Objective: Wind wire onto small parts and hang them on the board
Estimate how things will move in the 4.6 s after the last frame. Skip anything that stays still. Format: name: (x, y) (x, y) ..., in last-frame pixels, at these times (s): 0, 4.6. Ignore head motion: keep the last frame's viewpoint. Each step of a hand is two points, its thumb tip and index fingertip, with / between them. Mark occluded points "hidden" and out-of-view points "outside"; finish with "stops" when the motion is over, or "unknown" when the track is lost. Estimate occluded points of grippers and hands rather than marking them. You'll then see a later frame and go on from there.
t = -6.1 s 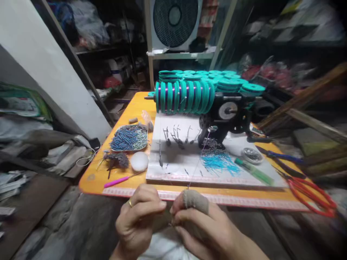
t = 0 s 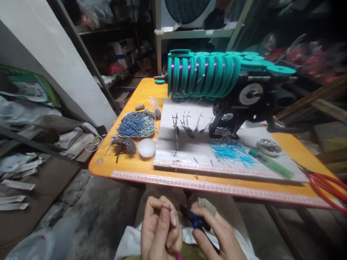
blue-handled pliers: (196, 220) (334, 149)
small sinker rig with blue sleeve: (177, 147) (183, 171)
left hand: (164, 206)/(168, 212) (174, 180)/(178, 191)
right hand: (192, 232)/(188, 213) (203, 179)/(179, 178)

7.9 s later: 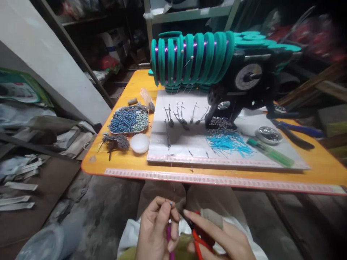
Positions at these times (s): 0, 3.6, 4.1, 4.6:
pink-handled needle tool: (169, 234) hidden (119, 161) (116, 164)
red-handled scissors: (200, 237) hidden hidden outside
small sinker rig with blue sleeve: (169, 142) (169, 142) (169, 142) (160, 158)
left hand: (173, 201)/(173, 209) (126, 203)/(135, 193) (125, 167)/(139, 158) (149, 150)/(161, 161)

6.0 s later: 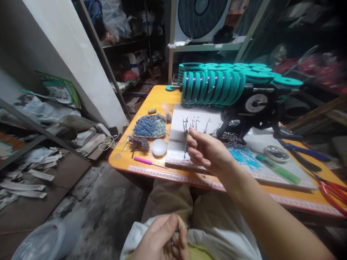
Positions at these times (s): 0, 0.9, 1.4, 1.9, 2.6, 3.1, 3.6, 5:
small sinker rig with blue sleeve: (177, 230) hidden hidden hidden (183, 209) (176, 226) (171, 215) hidden
left hand: (175, 211)/(180, 240) (187, 138)/(193, 138) (183, 141)/(187, 154) (186, 168)/(194, 188) (182, 198)/(194, 214) (178, 209)/(186, 234) (170, 201)/(187, 210) (189, 133)/(197, 139)
right hand: (190, 129)/(192, 147) (187, 132)/(177, 135) (189, 117)/(191, 136) (191, 118)/(198, 135) (191, 119)/(196, 136) (191, 118)/(196, 137) (190, 131)/(178, 144) (208, 122)/(197, 125)

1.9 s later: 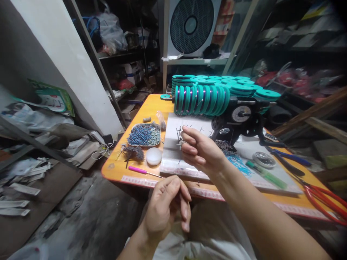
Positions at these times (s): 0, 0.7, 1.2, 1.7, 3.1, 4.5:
small sinker rig with blue sleeve: hidden (178, 222) (171, 241) (165, 229) hidden (173, 209)
left hand: (179, 178)/(187, 199) (176, 210)/(189, 226) (172, 222)/(181, 249) (165, 213)/(182, 222) (182, 143)/(190, 149) (175, 193)/(181, 209)
right hand: (184, 129)/(190, 145) (183, 130)/(189, 145) (183, 129)/(189, 146) (183, 141)/(172, 154) (199, 133)/(189, 135) (182, 121)/(185, 137)

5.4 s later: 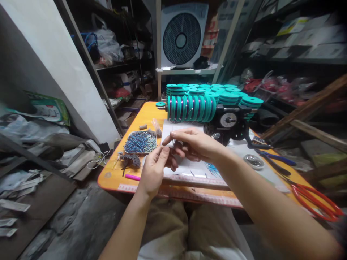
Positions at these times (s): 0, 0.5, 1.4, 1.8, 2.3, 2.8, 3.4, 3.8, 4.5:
small sinker rig with blue sleeve: hidden hidden (168, 213) (165, 213) (163, 200) stops
small dark sinker rig: hidden hidden hidden hidden (175, 147) (173, 144) (185, 171) (185, 225) outside
left hand: (169, 148)/(177, 154) (173, 157)/(174, 165) (168, 193)/(174, 202) (165, 194)/(167, 204) (168, 196)/(168, 203) (160, 197)/(156, 184) (184, 174)/(195, 190) (179, 208)/(192, 235) (179, 237)/outside
right hand: (171, 134)/(162, 143) (173, 133)/(176, 146) (173, 133)/(175, 146) (174, 133)/(177, 146) (191, 130)/(181, 133) (168, 136)/(168, 143) (184, 148)/(177, 161) (184, 149)/(183, 161) (185, 151)/(184, 162)

